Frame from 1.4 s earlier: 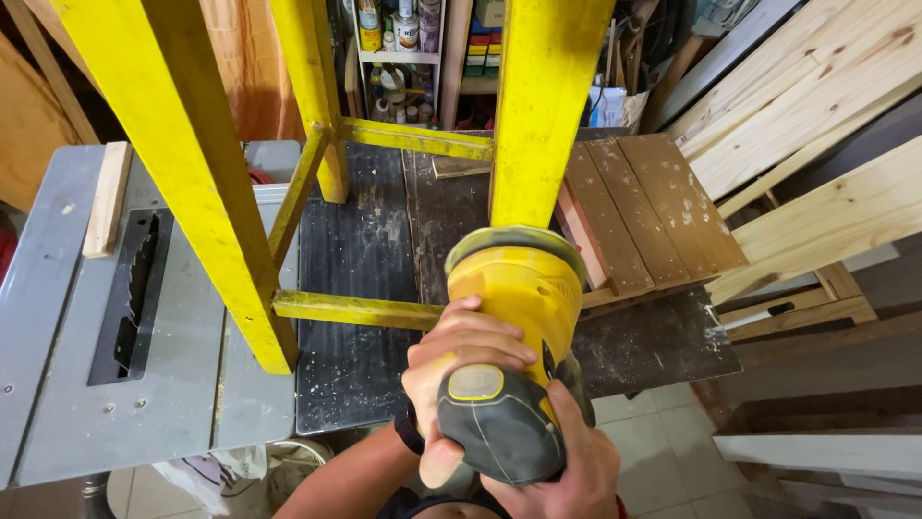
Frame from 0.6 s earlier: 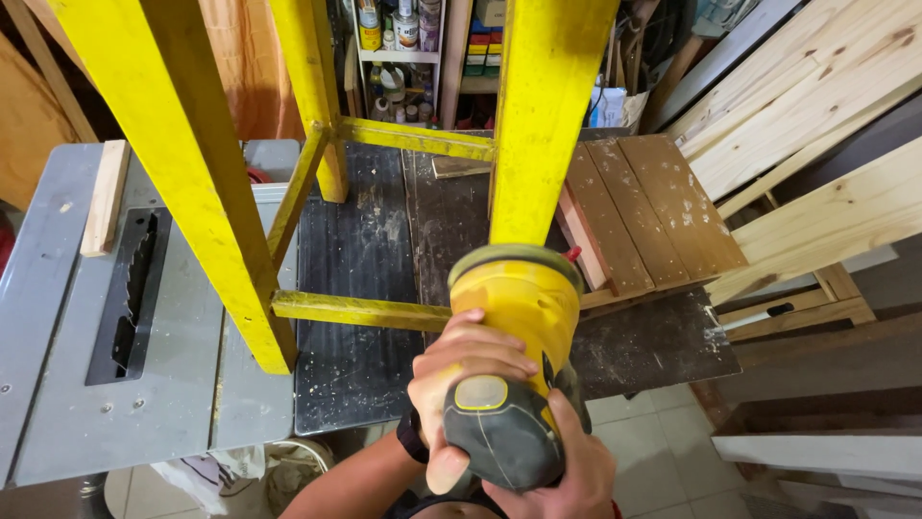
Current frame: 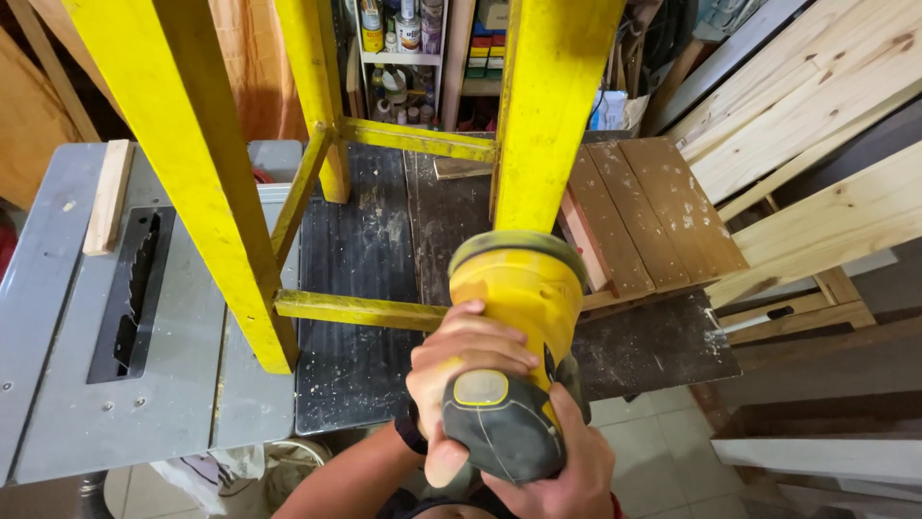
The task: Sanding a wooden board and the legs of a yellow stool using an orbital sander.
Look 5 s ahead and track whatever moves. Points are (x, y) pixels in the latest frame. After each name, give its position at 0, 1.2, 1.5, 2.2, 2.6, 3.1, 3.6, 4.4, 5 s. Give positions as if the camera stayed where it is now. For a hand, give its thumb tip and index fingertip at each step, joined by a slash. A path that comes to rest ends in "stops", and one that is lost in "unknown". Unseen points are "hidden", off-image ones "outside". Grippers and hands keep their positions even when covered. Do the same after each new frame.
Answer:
yellow and black orbital sander: (517, 336) (505, 351) (507, 342) (506, 339) (504, 343) (510, 338) (515, 339) (520, 344) (521, 346)
left hand: (445, 457)/(520, 378) (438, 454)/(505, 389) (439, 455)/(506, 385) (442, 452)/(509, 382) (447, 449)/(508, 385) (445, 453)/(511, 383) (440, 465)/(519, 387) (457, 469)/(525, 391) (458, 481)/(530, 393)
right hand: (479, 441)/(554, 395) (470, 468)/(538, 405) (471, 447)/(539, 401) (474, 438)/(544, 399) (471, 443)/(539, 396) (475, 432)/(547, 398) (481, 427)/(555, 402) (481, 436)/(556, 401) (482, 443)/(564, 404)

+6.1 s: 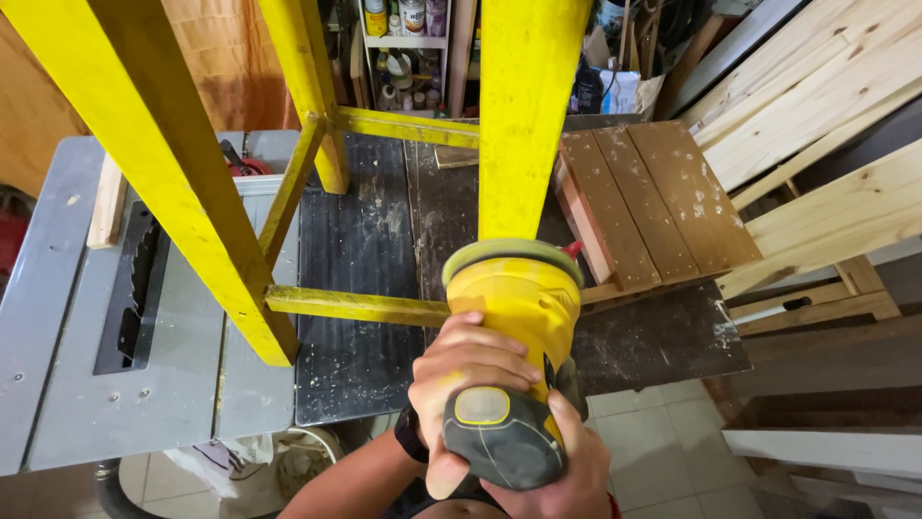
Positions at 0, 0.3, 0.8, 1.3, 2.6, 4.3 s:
yellow and black orbital sander: (514, 345) (515, 351) (513, 345) (512, 343) (502, 339) (528, 331)
left hand: (441, 479)/(522, 393) (443, 478)/(522, 395) (444, 480)/(522, 396) (449, 468)/(519, 393) (424, 468)/(505, 386) (495, 448)/(547, 379)
right hand: (477, 447)/(559, 402) (473, 447)/(555, 404) (465, 446)/(558, 403) (467, 442)/(561, 404) (464, 439)/(542, 394) (559, 413)/(580, 384)

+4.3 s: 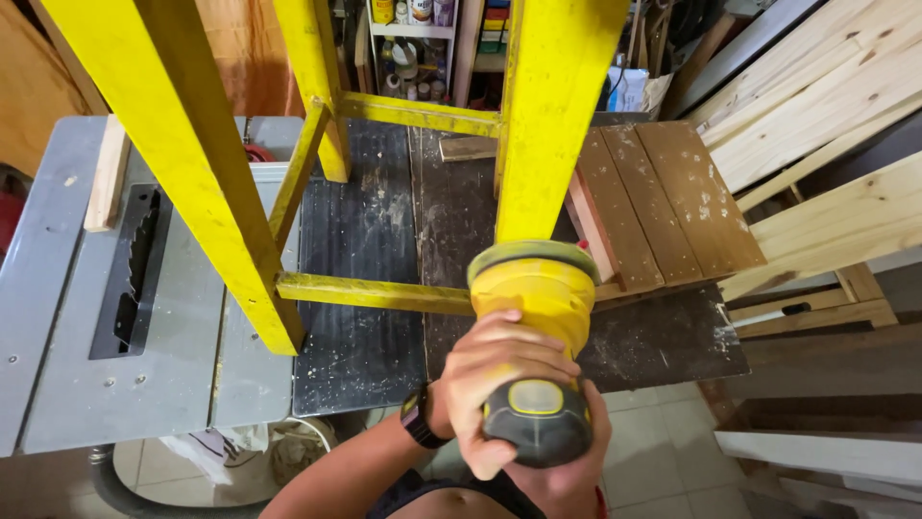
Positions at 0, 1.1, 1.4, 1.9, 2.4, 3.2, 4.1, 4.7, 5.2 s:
yellow and black orbital sander: (536, 332) (527, 363) (523, 363) (519, 360) (520, 360) (519, 359) (519, 356) (519, 346) (527, 346)
left hand: (505, 455)/(558, 383) (452, 276)/(427, 302) stops
right hand: (562, 414)/(584, 385) (486, 441)/(574, 404) (482, 449)/(570, 400) (475, 445)/(565, 399) (475, 442)/(566, 399) (473, 437)/(565, 399) (473, 436)/(565, 395) (470, 433)/(566, 392) (476, 432)/(572, 391)

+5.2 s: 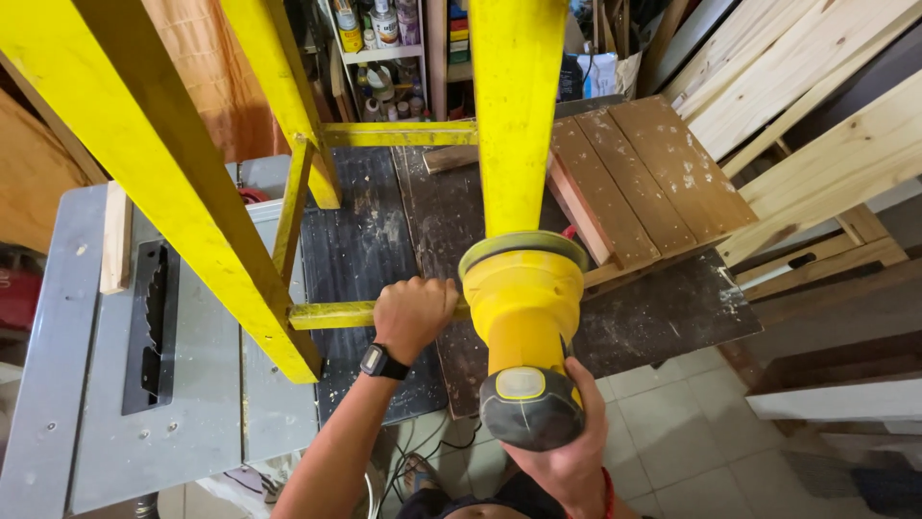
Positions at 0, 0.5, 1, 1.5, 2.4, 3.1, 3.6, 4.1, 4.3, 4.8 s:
yellow and black orbital sander: (527, 333) (532, 336) (530, 340) (521, 342) (528, 364) (523, 355) stops
left hand: (449, 282)/(430, 314) (449, 283)/(431, 315) (449, 282)/(430, 315) (452, 281)/(431, 315) (452, 282)/(429, 310) (450, 288)/(436, 312) (482, 352)/(461, 288) stops
right hand: (492, 422)/(574, 369) (496, 421)/(579, 368) (497, 428)/(579, 370) (489, 422)/(573, 371) (498, 434)/(566, 390) (492, 432)/(562, 386) (494, 432)/(565, 382) (492, 435)/(560, 383) stops

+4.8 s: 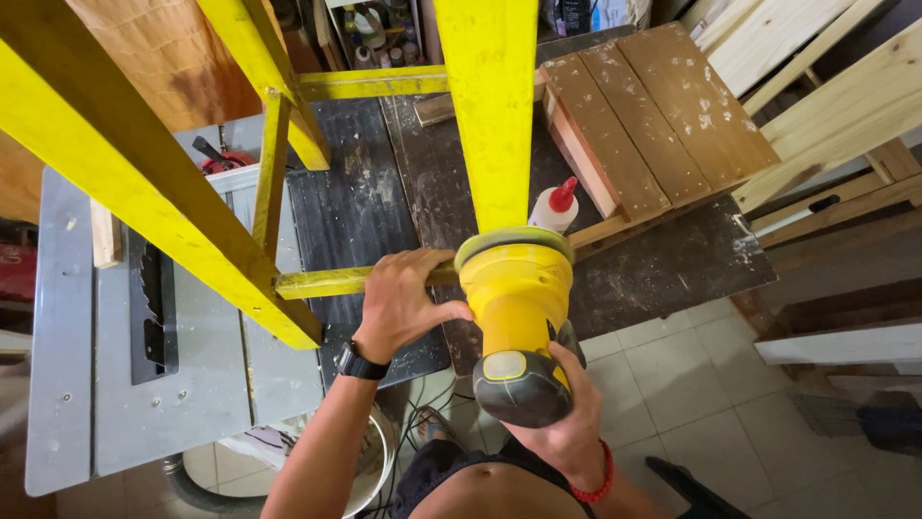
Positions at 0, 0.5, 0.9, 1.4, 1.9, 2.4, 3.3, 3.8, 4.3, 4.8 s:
yellow and black orbital sander: (517, 320) (510, 312) (509, 315) (515, 317) (507, 314) (510, 312) (512, 307) (506, 307) stops
left hand: (471, 317)/(455, 256) (468, 315)/(455, 260) (467, 312)/(446, 272) (466, 314)/(455, 260) (461, 311)/(445, 274) (462, 309)/(451, 269) (463, 304)/(442, 275) (459, 305)/(441, 272) stops
right hand: (488, 404)/(554, 348) (485, 404)/(551, 346) (485, 404)/(549, 347) (483, 400)/(551, 345) (484, 402)/(547, 343) (482, 401)/(549, 341) (486, 396)/(554, 338) (479, 400)/(547, 338) (480, 394)/(542, 338) (482, 398)/(540, 335)

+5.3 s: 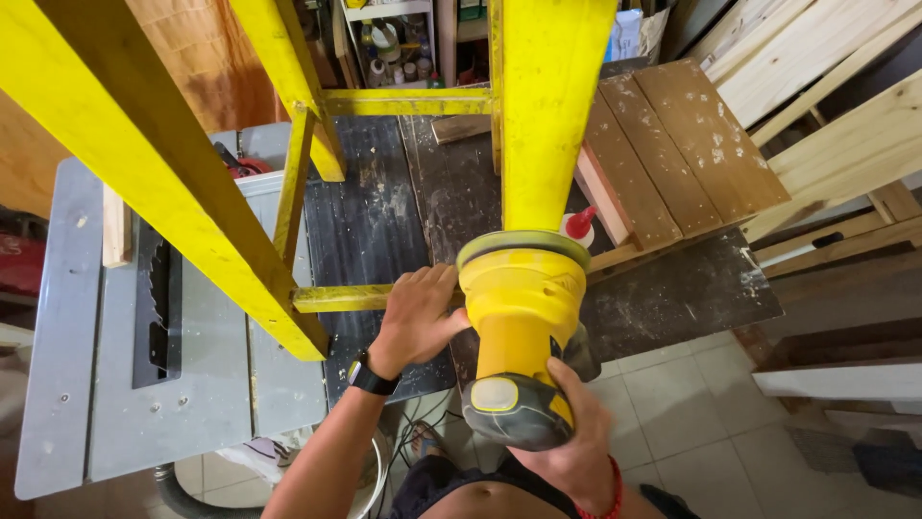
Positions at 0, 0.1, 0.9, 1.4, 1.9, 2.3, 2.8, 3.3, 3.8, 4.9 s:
yellow and black orbital sander: (517, 332) (520, 336) (519, 334) (520, 326) (531, 335) (546, 346) (545, 341) (543, 339) stops
left hand: (476, 325)/(452, 303) (476, 326)/(451, 304) (479, 324)/(453, 304) (483, 326)/(457, 299) (491, 341)/(462, 292) (505, 348)/(472, 286) (503, 342)/(469, 288) (502, 342)/(466, 289) (501, 341)/(465, 291) (500, 338)/(463, 295)
right hand: (497, 423)/(559, 368) (498, 423)/(560, 370) (497, 423)/(555, 366) (497, 422)/(564, 358) (505, 427)/(575, 362) (511, 437)/(585, 369) (511, 433)/(585, 366) stops

